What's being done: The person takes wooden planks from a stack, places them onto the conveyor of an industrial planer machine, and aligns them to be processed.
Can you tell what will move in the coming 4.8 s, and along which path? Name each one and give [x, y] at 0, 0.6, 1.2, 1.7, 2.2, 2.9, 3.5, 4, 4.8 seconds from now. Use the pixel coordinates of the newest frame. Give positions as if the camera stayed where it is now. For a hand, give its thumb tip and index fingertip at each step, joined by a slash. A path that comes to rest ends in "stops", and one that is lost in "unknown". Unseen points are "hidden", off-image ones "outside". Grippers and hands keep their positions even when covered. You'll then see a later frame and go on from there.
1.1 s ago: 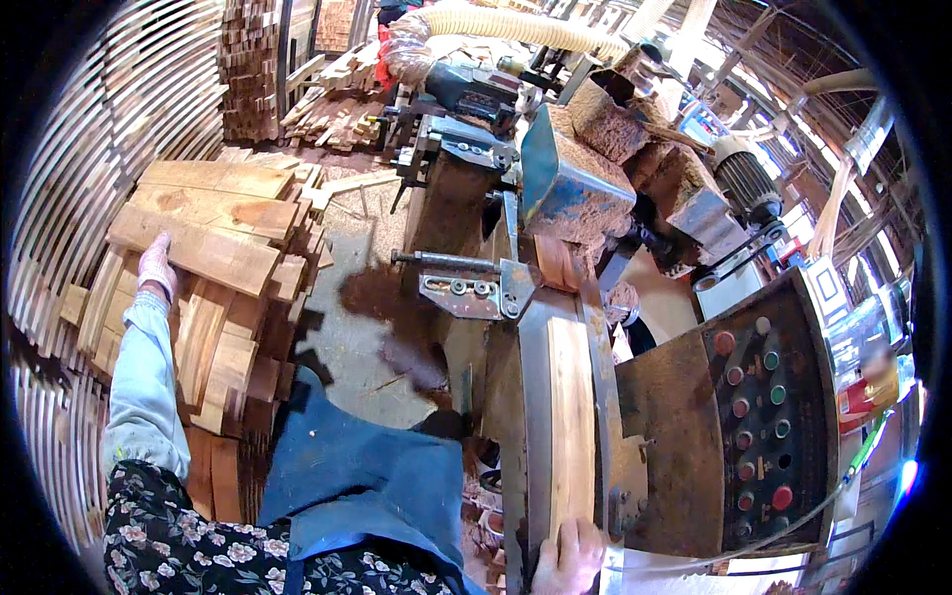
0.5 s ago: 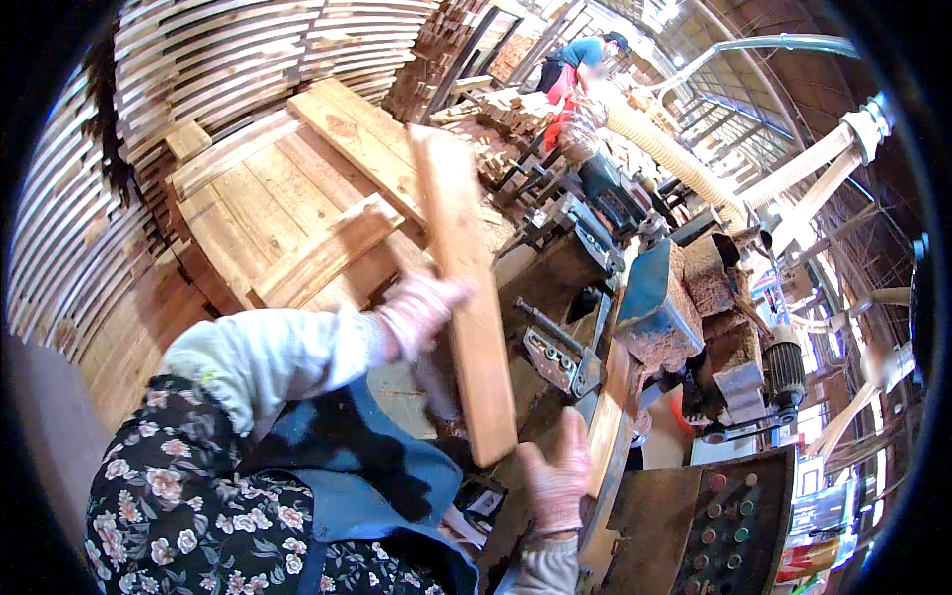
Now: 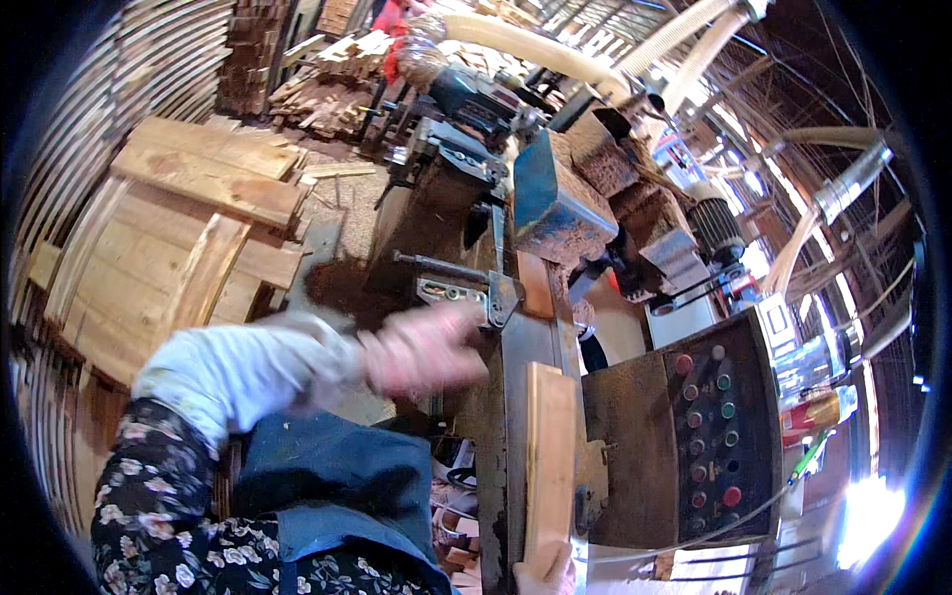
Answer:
smooth tan wooden plank: [552, 469] [580, 284] [542, 421] [545, 307] [543, 292] hidden hidden hidden hidden
brown wooden plank: [531, 469] [538, 311] [538, 311] hidden hidden hidden hidden hidden hidden
knotted wooden plank: [208, 183] [208, 183] [208, 183] [237, 276] [443, 365] [547, 378] [547, 378] hidden hidden
golden wooden plank: [216, 146] [235, 165] [190, 225] [223, 252] [457, 357] [635, 332] [540, 416] [549, 358] hidden
streaked wooden plank: [201, 280] [201, 280] [201, 280] [201, 280] [201, 280] [218, 263] [165, 182] [129, 167] [508, 353]
narrow pale wooden plank: [86, 248] [86, 248] [86, 248] [86, 248] [86, 248] [86, 248] [86, 248] [86, 248] [540, 348]
left hand: [477, 363]/[479, 332] [259, 179]/[237, 154] [183, 244]/[179, 211] [185, 316]/[185, 241] [453, 419]/[524, 402] [233, 292]/[205, 245] [146, 207]/[123, 173] [137, 198]/[111, 181] [499, 331]/[497, 327]
right hand: [519, 565]/[571, 544] [544, 380]/[591, 363] [526, 516]/[557, 497] [514, 345]/[528, 322] [497, 507]/[541, 454] [571, 416]/[608, 412] [525, 548]/[565, 527] [557, 405]/[575, 388] [491, 490]/[506, 452]

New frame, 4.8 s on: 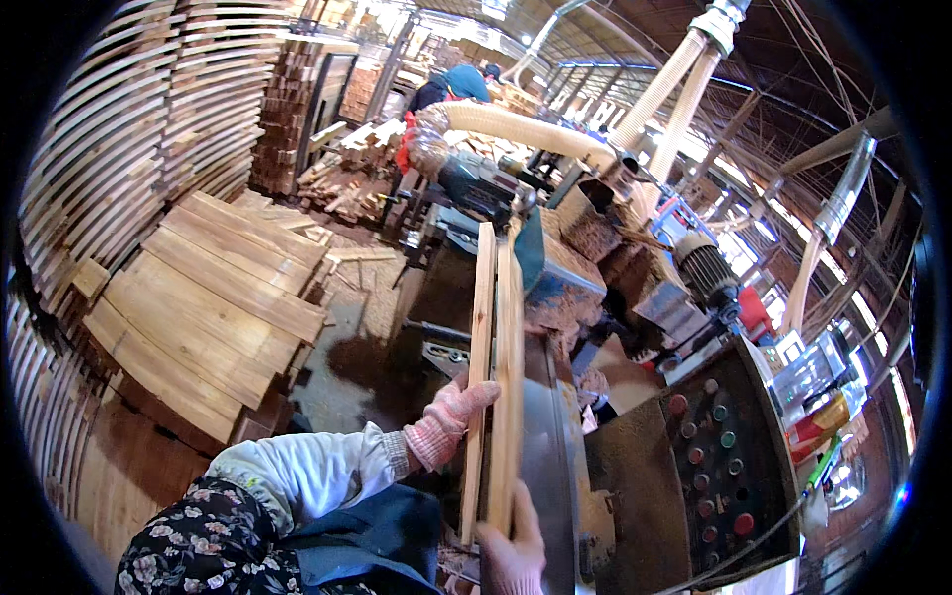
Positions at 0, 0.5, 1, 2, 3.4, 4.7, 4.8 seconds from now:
streaked wooden plank: [479, 379] [397, 384] [502, 411] hidden hidden hidden hidden
narrow pale wooden plank: [507, 375] [550, 423] [540, 375] hidden hidden hidden hidden
wooden plank with dark mark: [161, 372] [161, 372] [161, 372] [154, 363] [600, 348] hidden hidden
tan wooden plank: hidden hidden hidden hidden [165, 343] [470, 371] [500, 395]
striped wooden plank: hidden hidden hidden hidden hidden [466, 385] [493, 409]
left hand: [488, 377]/[490, 377] [375, 365]/[401, 380] [473, 427]/[463, 385] [164, 328]/[164, 339] [172, 302]/[177, 305] [465, 378]/[467, 380] [478, 389]/[477, 379]
right hand: [482, 525]/[502, 493] [529, 514]/[539, 494] [483, 534]/[520, 490] [508, 419]/[513, 406] [548, 437]/[597, 420] [483, 511]/[523, 462] [501, 535]/[544, 496]

